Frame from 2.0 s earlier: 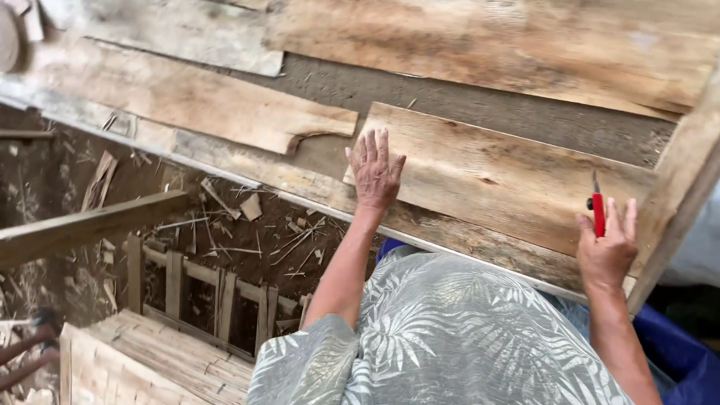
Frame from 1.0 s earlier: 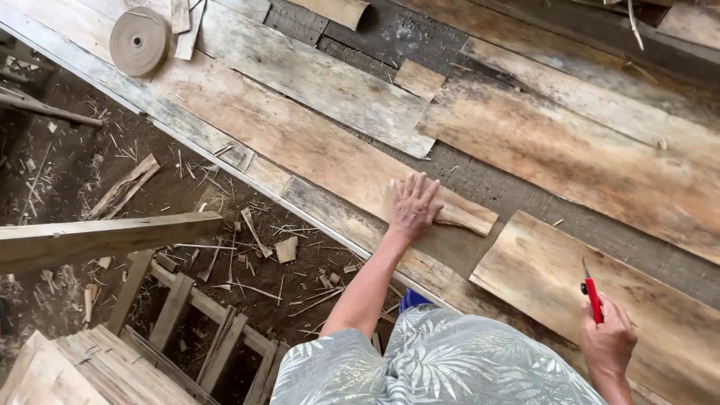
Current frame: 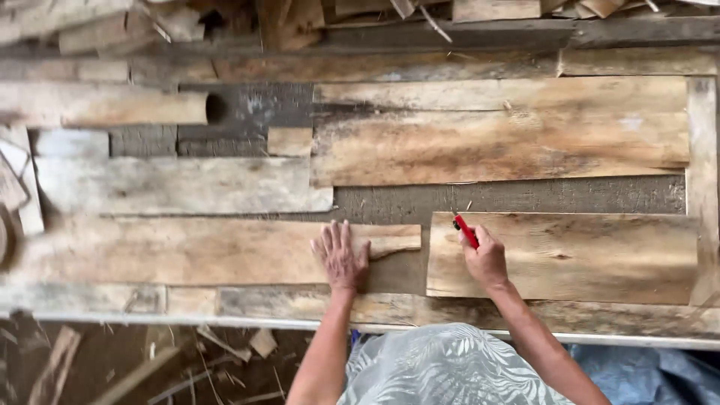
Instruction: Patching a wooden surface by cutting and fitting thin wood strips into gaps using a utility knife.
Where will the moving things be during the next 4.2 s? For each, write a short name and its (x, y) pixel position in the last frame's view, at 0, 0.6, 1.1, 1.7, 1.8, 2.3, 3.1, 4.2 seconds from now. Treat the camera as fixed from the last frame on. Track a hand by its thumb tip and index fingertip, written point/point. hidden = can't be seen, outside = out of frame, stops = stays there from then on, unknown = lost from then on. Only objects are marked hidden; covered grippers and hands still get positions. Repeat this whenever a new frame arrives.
red utility knife: (465, 228) (438, 205) (461, 208) (524, 224) (527, 227) (532, 219) (535, 183) outside
left hand: (370, 241)/(345, 219) (369, 234)/(350, 215) (384, 192)/(367, 167) (386, 190)/(366, 167) (387, 190)/(366, 166) (398, 141)/(378, 116) (416, 129)/(399, 104) (413, 135)/(397, 107)
right hand: (456, 234)/(462, 230) (428, 213)/(426, 215) (450, 215)/(450, 215) (510, 227)/(513, 228) (511, 228)/(513, 228) (513, 226)/(516, 225) (517, 191)/(516, 188) outside

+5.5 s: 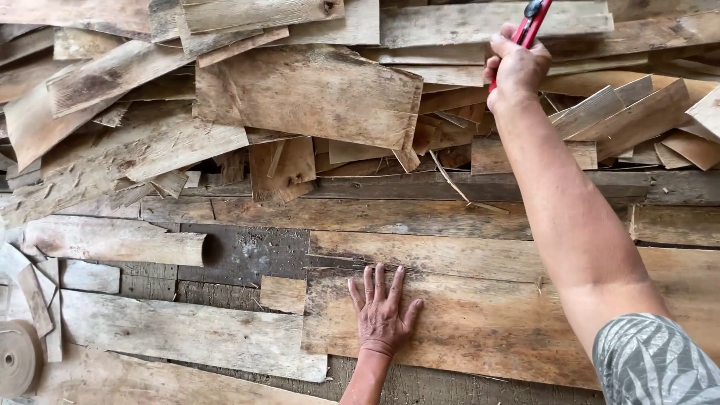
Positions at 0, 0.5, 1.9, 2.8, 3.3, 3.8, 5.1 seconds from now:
red utility knife: (528, 27) (388, 18) (476, 123) (533, 202) (558, 236) (471, 194) (465, 231)
short wide pale veneer piece: (343, 27) (343, 27) (395, 182) (468, 227) (464, 257) (485, 229) (490, 234)
bunch of overlapping tan veneer strips: (253, 16) (253, 16) (333, 115) (406, 200) (335, 174) stops
left hand: (421, 302)/(400, 268) (421, 300)/(401, 266) (426, 301)/(405, 266) (422, 301)/(399, 266) (413, 301)/(392, 280) (425, 300)/(404, 265) (426, 301)/(404, 265)
right hand: (491, 42)/(500, 34) (371, 32)/(377, 28) (446, 149)/(457, 147) (550, 206)/(571, 207) (536, 252)/(542, 256) (463, 206)/(464, 206) (457, 249)/(460, 242)

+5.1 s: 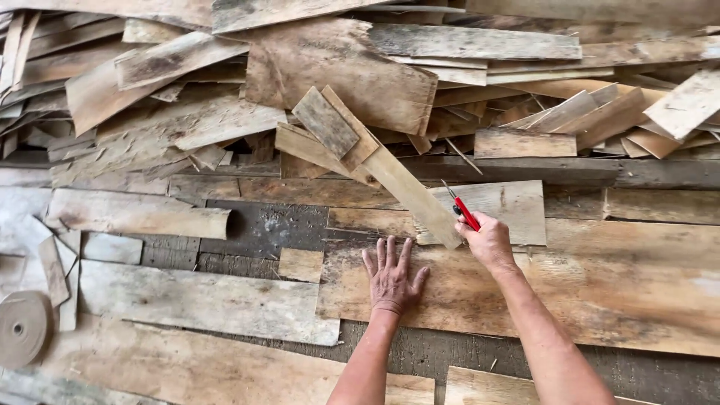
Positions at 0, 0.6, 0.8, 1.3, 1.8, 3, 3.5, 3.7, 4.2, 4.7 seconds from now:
red utility knife: (464, 210) (445, 67) (426, 16) (435, 7) (606, 201) hidden outside outside (243, 359) (212, 155)
long narrow brown veneer strip: (292, 9) (292, 9) (292, 9) (316, 5) (530, 192) (449, 392) (357, 342) (319, 299) (268, 250) (241, 71)
left hand: (428, 269)/(409, 239) (427, 265)/(407, 234) (426, 266)/(408, 237) (424, 263)/(407, 235) (426, 273)/(404, 279) (318, 396)/outside outside outside (176, 374)/(198, 364) (154, 246)/(177, 239)
right hand: (456, 226)/(459, 221) (423, 86)/(423, 72) (409, 25)/(415, 1) (417, 5)/outside (575, 189)/(584, 196) (525, 361)/(513, 350) outside/(374, 397) outside (224, 366)/(233, 369) (195, 151)/(203, 149)

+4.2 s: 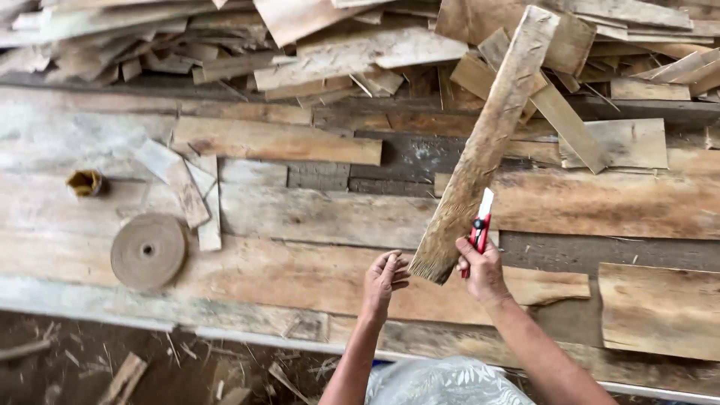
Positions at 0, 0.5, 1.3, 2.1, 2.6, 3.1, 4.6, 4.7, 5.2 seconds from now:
red utility knife: (479, 228) (503, 38) (446, 107) (462, 159) (467, 142) (479, 132) (435, 141) (423, 164) (414, 243)
long narrow brown veneer strip: (486, 144) outside outside stops
rough splintered veneer strip: (360, 56) (360, 56) (338, 117) (369, 175) (365, 168) stops
wide wavy mottled veneer sheet: hidden hidden (380, 29) (380, 29) (381, 34) (385, 69) (404, 88) stops
left hand: (393, 255)/(401, 252) (363, 145)/(371, 145) (314, 113)/(323, 123) (360, 124)/(372, 137) (346, 47)/(346, 67) (366, 98)/(368, 106) (344, 178)/(344, 178) (337, 212)/(334, 206) (310, 295)/(295, 282)
right hand: (456, 238)/(464, 240) (481, 37)/(483, 37) (431, 105)/(434, 105) (440, 158)/(450, 164) (443, 145)/(456, 145) (458, 129)/(466, 130) (419, 142)/(421, 143) (406, 171)/(405, 172) (402, 256)/(402, 256)

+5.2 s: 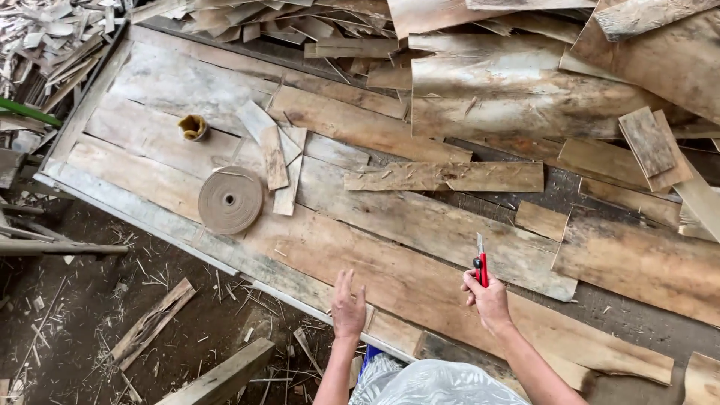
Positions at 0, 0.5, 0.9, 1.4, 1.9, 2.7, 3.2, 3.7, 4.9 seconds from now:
red utility knife: (481, 267) (458, 276) (385, 244) (366, 205) (289, 33) outside outside (267, 8) outside
long broad pale veneer sheet: hidden hidden hidden (287, 12) (287, 12) (287, 12) (287, 12) (265, 19) (272, 19)
left hand: (363, 286)/(352, 270) (320, 262)/(319, 254) (314, 250)/(320, 254) (265, 223)/(270, 220) (242, 186)/(250, 184) (253, 172)/(261, 170) (261, 177)/(269, 175) (262, 175)/(269, 174) (264, 171)/(274, 171)
right hand: (465, 276)/(466, 276) (442, 280)/(443, 280) (372, 254)/(373, 247) (355, 209)/(355, 206) (272, 41)/(284, 36) outside outside (262, 14)/(264, 14) (255, 5)/outside

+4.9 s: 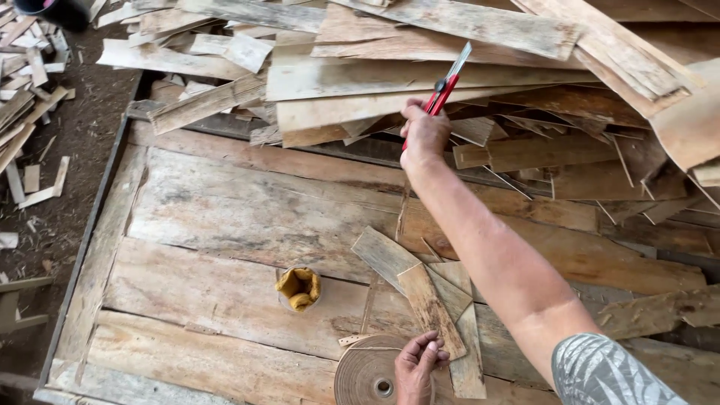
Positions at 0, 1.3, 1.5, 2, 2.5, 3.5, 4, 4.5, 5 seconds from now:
red utility knife: (440, 96) (485, 326) (507, 320) (527, 267) (580, 104) (658, 322) outside outside outside
long broad pale veneer sheet: (388, 109) (423, 169) (429, 179) (434, 179) (391, 132) (409, 148) (409, 148) (409, 148) hidden
narrow gray weathered veneer strip: (472, 20) (472, 20) (472, 20) (472, 20) (472, 20) (501, 216) (662, 391) outside outside
right hand: (402, 112)/(407, 102) (475, 333)/(473, 332) (484, 323)/(485, 316) (497, 270)/(500, 262) (544, 112)/(548, 103) (603, 302)/(614, 293) outside outside outside

